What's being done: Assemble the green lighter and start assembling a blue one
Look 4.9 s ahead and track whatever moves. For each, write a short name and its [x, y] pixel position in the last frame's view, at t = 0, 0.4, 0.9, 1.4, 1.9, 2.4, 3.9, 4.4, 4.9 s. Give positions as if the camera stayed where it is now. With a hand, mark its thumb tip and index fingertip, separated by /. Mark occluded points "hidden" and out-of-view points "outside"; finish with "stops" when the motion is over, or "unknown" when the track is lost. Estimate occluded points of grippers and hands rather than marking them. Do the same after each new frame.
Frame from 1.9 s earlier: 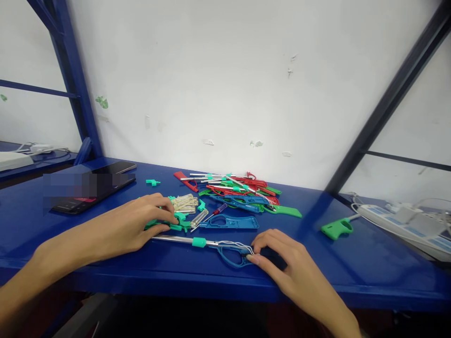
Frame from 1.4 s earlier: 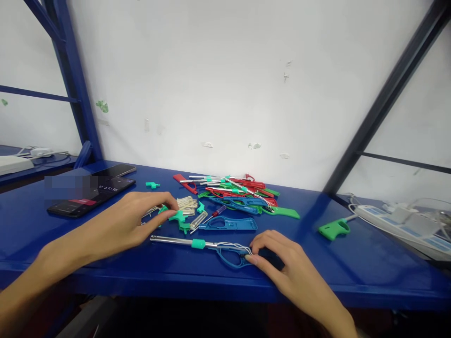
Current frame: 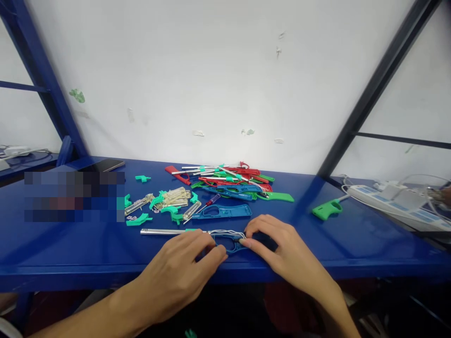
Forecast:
green plastic trigger piece: [190, 334] [206, 322] [221, 309] [226, 232] [228, 240] [226, 237] [221, 226] [223, 225] [225, 235]
left hand: [222, 254]/[224, 259] outside [221, 308]/[229, 319] [213, 231]/[232, 222] [206, 237]/[238, 227] [227, 240]/[227, 233] [203, 233]/[229, 227] [201, 233]/[233, 225] [217, 236]/[233, 228]

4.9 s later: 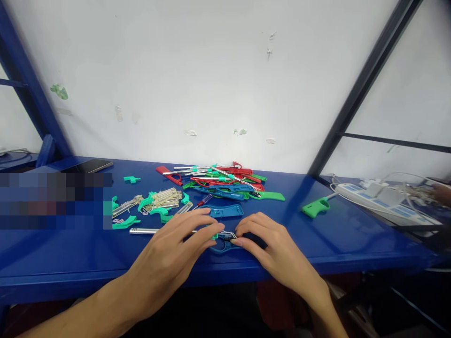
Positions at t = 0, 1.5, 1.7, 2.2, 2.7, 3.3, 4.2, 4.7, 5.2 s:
green plastic trigger piece: [215, 238] [224, 245] [224, 246] [224, 247] [224, 249] [223, 246] [224, 251] [222, 247] [218, 243]
left hand: [206, 238]/[223, 229] [211, 249]/[235, 237] [200, 248]/[236, 243] [197, 250]/[239, 238] [201, 250]/[237, 241] [204, 246]/[235, 234] [203, 248]/[235, 243] [213, 248]/[237, 237] [209, 232]/[228, 230]
right hand: [235, 238]/[237, 244] [232, 250]/[234, 250] [232, 249]/[235, 251] [233, 251]/[236, 257] [234, 246]/[238, 257] [231, 240]/[235, 251] [226, 243]/[233, 255] [230, 251]/[239, 259] [228, 253]/[239, 259]

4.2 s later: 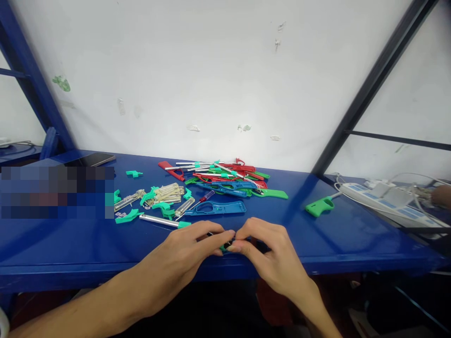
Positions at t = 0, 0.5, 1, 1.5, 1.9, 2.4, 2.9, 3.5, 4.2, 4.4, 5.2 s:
green plastic trigger piece: [225, 247] [224, 243] [220, 239] [221, 239] [221, 240] [221, 238] [223, 240] [222, 238] [221, 239] [222, 237] [225, 239]
left hand: [204, 243]/[238, 240] [214, 244]/[239, 234] [210, 228]/[230, 226] [211, 225]/[212, 235] [208, 223]/[210, 235] [209, 227]/[212, 234] [211, 227]/[212, 236] [206, 222]/[213, 234] [204, 226]/[216, 235] [207, 233]/[220, 239] [218, 247]/[229, 243]
right hand: [228, 239]/[235, 252] [232, 248]/[241, 256] [230, 249]/[241, 256] [230, 247]/[241, 255] [232, 242]/[241, 253] [232, 239]/[242, 249] [235, 240]/[237, 251] [232, 243]/[237, 250] [233, 242]/[238, 245] [233, 242]/[244, 248] [238, 242]/[237, 251]

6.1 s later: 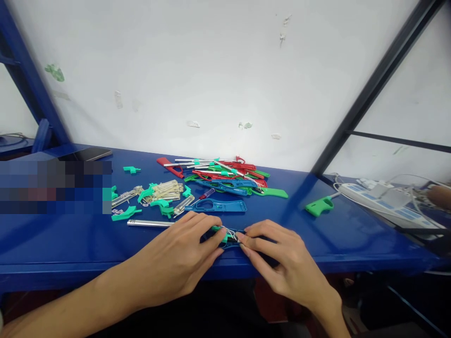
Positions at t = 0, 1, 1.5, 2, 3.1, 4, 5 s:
green plastic trigger piece: [225, 237] [228, 237] [227, 238] [226, 239] [234, 238] [224, 238] [223, 237]
left hand: [221, 247]/[228, 243] [221, 245]/[227, 244] [211, 242]/[233, 230] [199, 230]/[228, 233] [225, 239]/[218, 243] [194, 227]/[201, 232] [191, 229]/[196, 229]
right hand: [246, 248]/[237, 251] [243, 244]/[242, 256] [240, 247]/[238, 244] [239, 247]/[235, 227] [236, 245]/[231, 221] [236, 247]/[234, 236] [242, 243]/[237, 230]

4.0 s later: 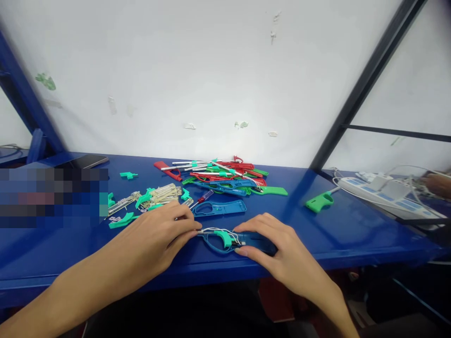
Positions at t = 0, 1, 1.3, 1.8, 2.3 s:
left hand: [194, 231]/[201, 235] [190, 233]/[196, 232] [190, 232]/[196, 220] [201, 239]/[216, 234] [205, 244]/[226, 241]
right hand: [237, 248]/[234, 237] [243, 243]/[237, 231] [242, 244]/[236, 219] [242, 244]/[234, 229] [249, 234]/[238, 234]

